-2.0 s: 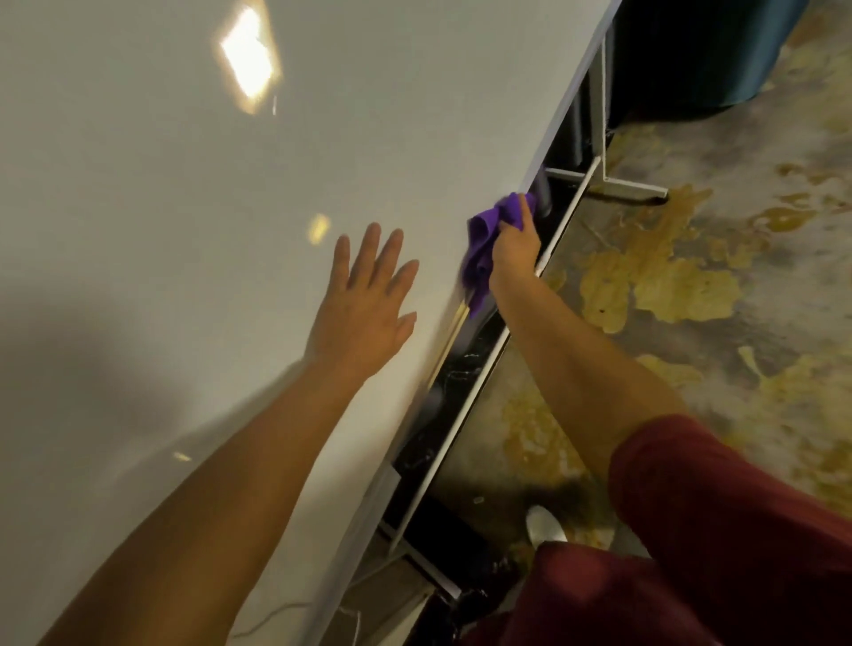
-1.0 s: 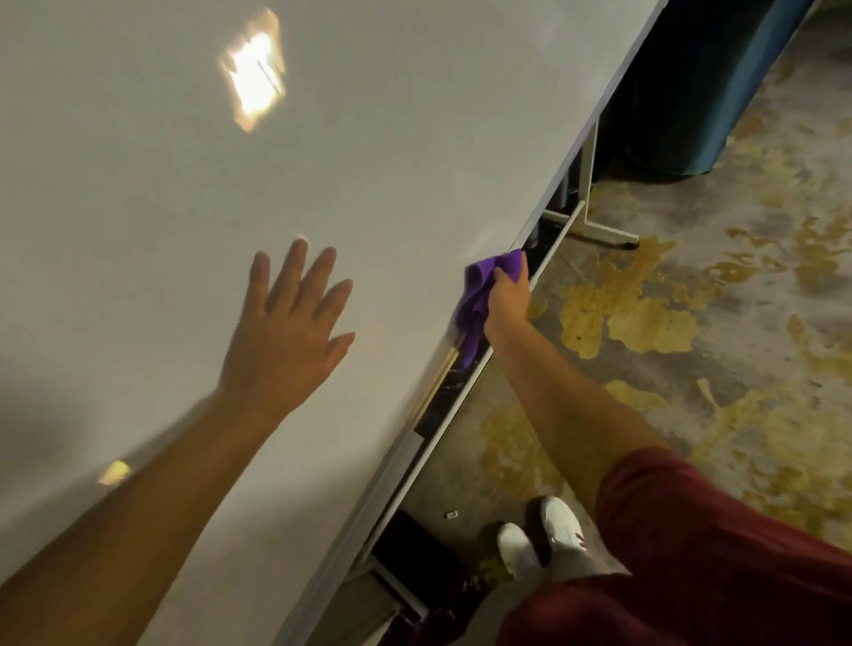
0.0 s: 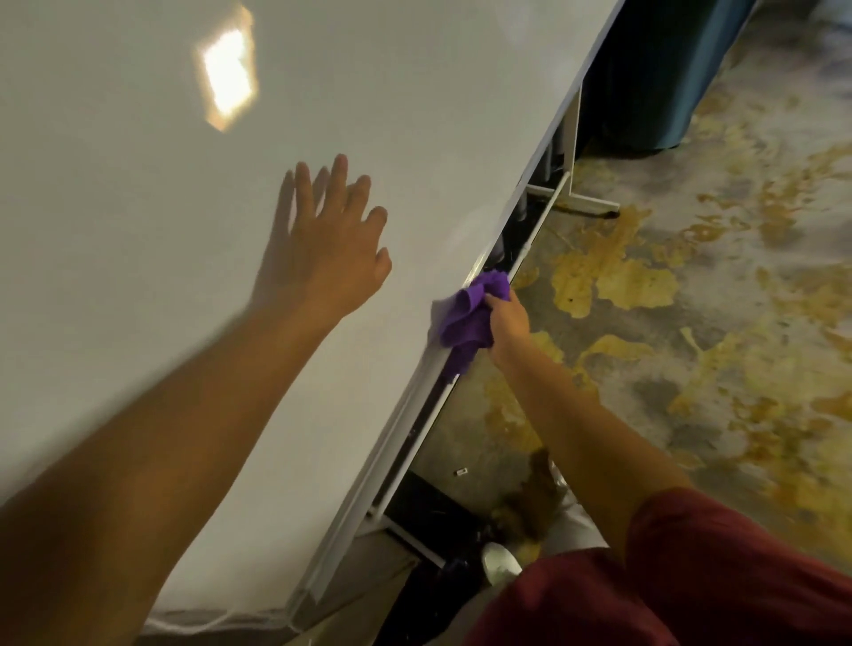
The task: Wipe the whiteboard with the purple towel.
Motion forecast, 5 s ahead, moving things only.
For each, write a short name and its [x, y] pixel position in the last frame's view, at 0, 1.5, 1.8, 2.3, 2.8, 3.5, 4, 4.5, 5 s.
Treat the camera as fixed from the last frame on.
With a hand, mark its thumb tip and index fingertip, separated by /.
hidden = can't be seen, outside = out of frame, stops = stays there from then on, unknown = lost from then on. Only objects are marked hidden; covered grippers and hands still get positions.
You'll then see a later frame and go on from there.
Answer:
purple towel: [471, 316] [359, 517] [389, 451] [419, 381] [361, 496] [304, 643] [431, 318] [436, 343] [374, 405]
left hand: [383, 248]/[367, 199] [286, 402]/[278, 355] [284, 409]/[275, 360] [281, 409]/[274, 360] [261, 462]/[262, 406] [254, 507]/[253, 452] [230, 429]/[227, 380] [232, 425]/[223, 378] [230, 435]/[222, 388]
right hand: [481, 302]/[483, 285] [352, 502]/[388, 467] [391, 440]/[423, 404] [429, 377]/[462, 344] [364, 491]/[390, 434] [312, 618]/[326, 543] [428, 348]/[407, 325] [417, 397]/[407, 377] [357, 372]/[352, 368]

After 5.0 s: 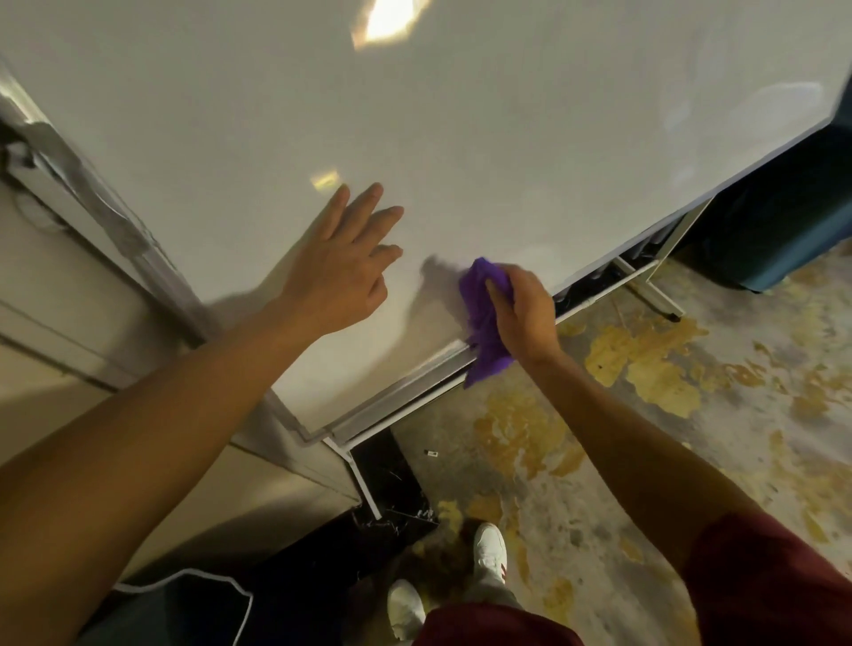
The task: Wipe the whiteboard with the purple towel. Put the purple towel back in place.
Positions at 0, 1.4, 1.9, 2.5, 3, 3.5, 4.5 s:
purple towel: [487, 314] [498, 342] [542, 281] [500, 318] [389, 387] [335, 406] outside
left hand: [388, 269]/[395, 235] [390, 271]/[393, 239] [390, 272]/[393, 241] [393, 271]/[392, 240] [387, 274]/[389, 243] [368, 298]/[379, 264] outside
right hand: [492, 282]/[487, 279] [458, 363]/[462, 323] [555, 278]/[555, 247] [495, 325]/[507, 285] [382, 400]/[385, 358] [339, 384]/[345, 337] outside

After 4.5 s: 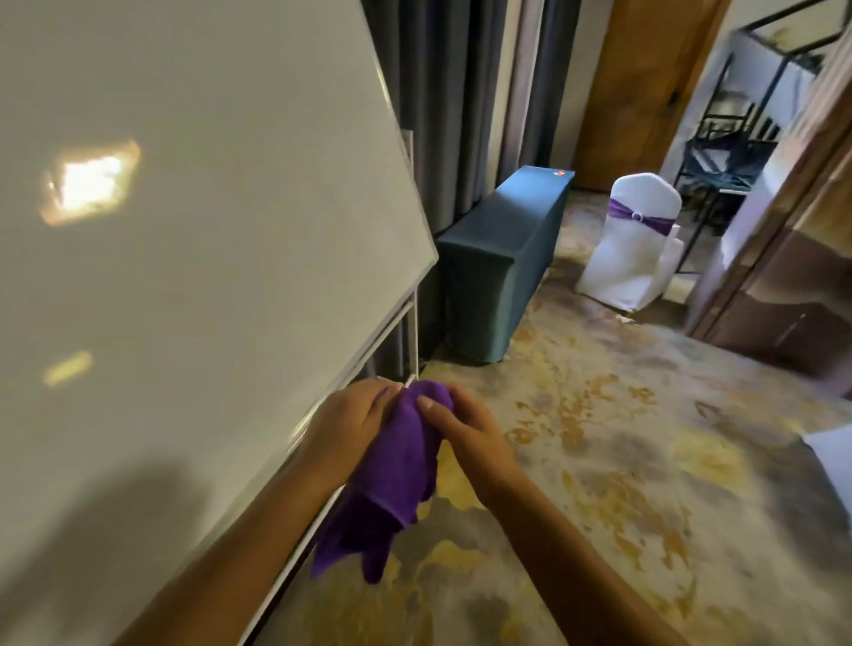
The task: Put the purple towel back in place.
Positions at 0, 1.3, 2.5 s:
purple towel: [390, 473] [576, 223] [505, 237]
left hand: [396, 387]/[402, 397] [576, 203]/[578, 189] [494, 236]/[488, 241]
right hand: [419, 404]/[413, 395] [594, 228]/[594, 218] [512, 226]/[509, 227]

